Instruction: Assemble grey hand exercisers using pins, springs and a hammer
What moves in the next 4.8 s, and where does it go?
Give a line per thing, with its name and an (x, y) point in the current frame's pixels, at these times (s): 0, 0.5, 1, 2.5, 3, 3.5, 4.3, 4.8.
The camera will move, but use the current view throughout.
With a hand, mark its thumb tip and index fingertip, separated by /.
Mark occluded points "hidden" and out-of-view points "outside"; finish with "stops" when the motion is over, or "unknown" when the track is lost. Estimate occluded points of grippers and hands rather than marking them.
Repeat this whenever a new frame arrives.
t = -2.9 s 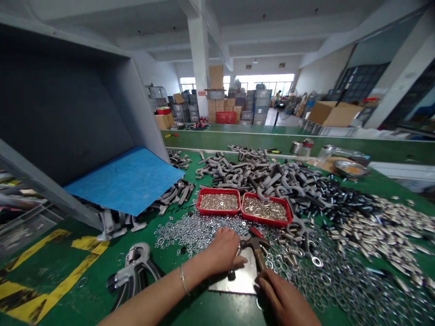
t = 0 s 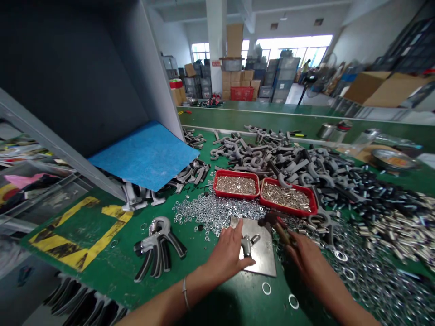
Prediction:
wooden-handled claw hammer: (284, 237) (295, 249) stops
grey exerciser handle with spring and knob: (246, 246) (245, 245) hidden (257, 285) (251, 274) (242, 244) stops
grey hooked exerciser handle: hidden hidden (241, 157) (246, 265) (254, 249) (249, 252) stops
left hand: (252, 265)/(244, 223) (240, 177)/(244, 175) (240, 166)/(246, 159) (247, 284)/(244, 264) (261, 276)/(255, 249) (275, 194)/(275, 196) (275, 190)/(276, 191) (217, 231)/(219, 229)
right hand: (286, 248)/(281, 240) (264, 243)/(263, 243) unknown

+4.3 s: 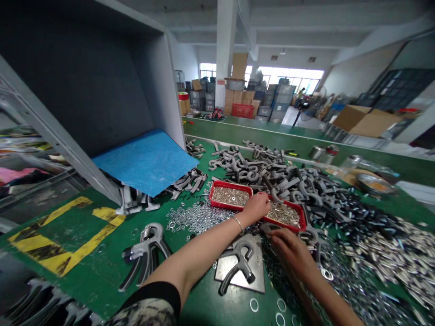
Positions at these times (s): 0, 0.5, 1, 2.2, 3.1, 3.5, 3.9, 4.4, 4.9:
wooden-handled claw hammer: (279, 254) (279, 254) (279, 254) (257, 258) (293, 282) (310, 293) stops
grey exerciser handle with spring and knob: (235, 254) (235, 254) (236, 253) (243, 263) (237, 261) (233, 260) stops
grey hooked exerciser handle: (239, 264) (238, 261) (239, 262) (242, 248) (252, 267) (249, 269) (249, 268) (249, 264) (249, 268)
red-handled screwdriver: hidden hidden hidden (269, 235) (266, 229) (262, 238) (258, 239) (261, 228) (259, 241)
left hand: (267, 202)/(268, 204) (210, 240)/(212, 238) (231, 246)/(229, 250) (239, 270)/(235, 236) (241, 272)/(238, 253) (239, 270)/(234, 254) stops
right hand: (274, 234)/(270, 233) (255, 246)/(257, 253) (256, 244)/(255, 250) (260, 262)/(259, 269) (269, 234)/(271, 235) (258, 237)/(257, 241) (252, 240)/(252, 243) (261, 223)/(255, 230) (252, 243)/(252, 245)

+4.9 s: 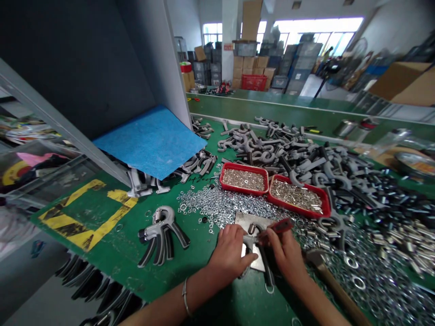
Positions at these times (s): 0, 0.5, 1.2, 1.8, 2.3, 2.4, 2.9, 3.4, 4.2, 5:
grey exerciser handle with spring and knob: (247, 246) (249, 248) (248, 248) (248, 248) (248, 248) (248, 248) (247, 259) (247, 260) (247, 250) (247, 250)
grey hooked exerciser handle: (264, 254) (263, 255) (264, 249) (264, 249) (264, 249) (264, 249) (264, 253) (261, 243) (258, 234) (260, 236)
red-handled screwdriver: (277, 228) (276, 227) hidden hidden hidden hidden (290, 222) stops
left hand: (255, 257)/(248, 238) (255, 253)/(248, 237) (244, 178)/(243, 171) (234, 174)/(236, 174) (236, 220)/(243, 220) (240, 234)/(244, 233) (257, 241)/(254, 241) (255, 242)/(254, 241) (236, 192)/(241, 194) (238, 183)/(240, 188)
right hand: (269, 231)/(269, 232) (272, 221)/(261, 227) (265, 187)/(265, 190) (256, 179)/(259, 174) (256, 178)/(257, 174) (263, 181)/(262, 180) (270, 244)/(271, 248) (262, 243)/(258, 242) (259, 245)/(254, 244) (260, 248)/(253, 243)

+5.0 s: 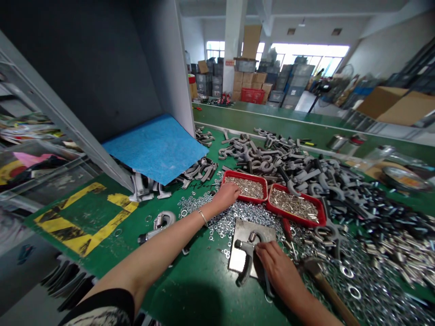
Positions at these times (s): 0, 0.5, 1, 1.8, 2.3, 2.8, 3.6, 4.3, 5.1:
wooden-handled claw hammer: (330, 293) (320, 280) (309, 266) (306, 267) (305, 269) (305, 270) (278, 241) (292, 284) (265, 247)
grey exerciser handle with spring and knob: (247, 256) (247, 256) (247, 256) (248, 256) (247, 255) (247, 258) (247, 258) (178, 248) (161, 239)
grey hooked exerciser handle: (260, 243) (263, 257) (263, 257) (265, 259) (265, 258) (264, 259) (265, 259) (196, 239) (177, 229)
left hand: (239, 191)/(240, 195) (243, 188)/(240, 182) (241, 185)/(239, 182) (253, 228)/(255, 231) (257, 228)/(257, 232) (259, 231)/(257, 233) (246, 246)/(244, 245) (177, 242)/(179, 235) (220, 237)/(224, 236)

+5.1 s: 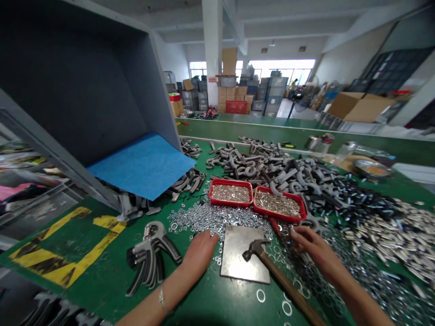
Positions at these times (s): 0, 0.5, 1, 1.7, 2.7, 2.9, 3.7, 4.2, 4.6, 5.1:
steel coil spring: (294, 233) (251, 262) (245, 271) (246, 262) (248, 236) (253, 238) (254, 256) (254, 258) (249, 259) (250, 269)
grey and black exerciser handle: hidden hidden hidden hidden (198, 176) (199, 178) (233, 251) (231, 255) (232, 257) (232, 283)
left hand: (210, 244)/(215, 243) (238, 259)/(237, 254) (244, 275)/(243, 269) (243, 265)/(241, 263) (203, 181)/(202, 179) (205, 180)/(203, 176) (232, 259)/(232, 243) (232, 262)/(229, 248) (237, 262)/(231, 249) (241, 289)/(244, 276)
right hand: (291, 234)/(289, 235) (258, 261)/(255, 261) (251, 270)/(248, 273) (248, 264)/(243, 263) (248, 239)/(245, 234) (254, 237)/(251, 236) (252, 258)/(252, 251) (252, 261)/(253, 255) (247, 261)/(249, 254) (246, 269)/(245, 272)

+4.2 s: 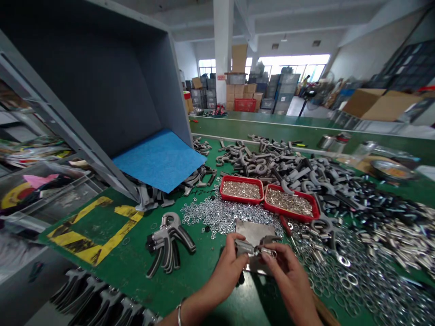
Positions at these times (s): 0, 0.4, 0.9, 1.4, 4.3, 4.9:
steel coil spring: (268, 252) (262, 252) (265, 261) (227, 238) (241, 234) (248, 239)
grey and black exerciser handle: (244, 248) (245, 250) (247, 273) (225, 258) (248, 258) (256, 266)
adjusting bolt with black knob: hidden hidden hidden (272, 290) (269, 257) (264, 261)
left hand: (245, 254)/(242, 242) (250, 254)/(244, 242) (256, 278)/(258, 268) (233, 243)/(236, 250) (248, 237)/(254, 241) (255, 243)/(256, 242)
right hand: (265, 254)/(266, 249) (261, 254)/(262, 248) (261, 261)/(259, 263) (272, 291)/(270, 295) (278, 266)/(271, 254) (268, 270)/(260, 255)

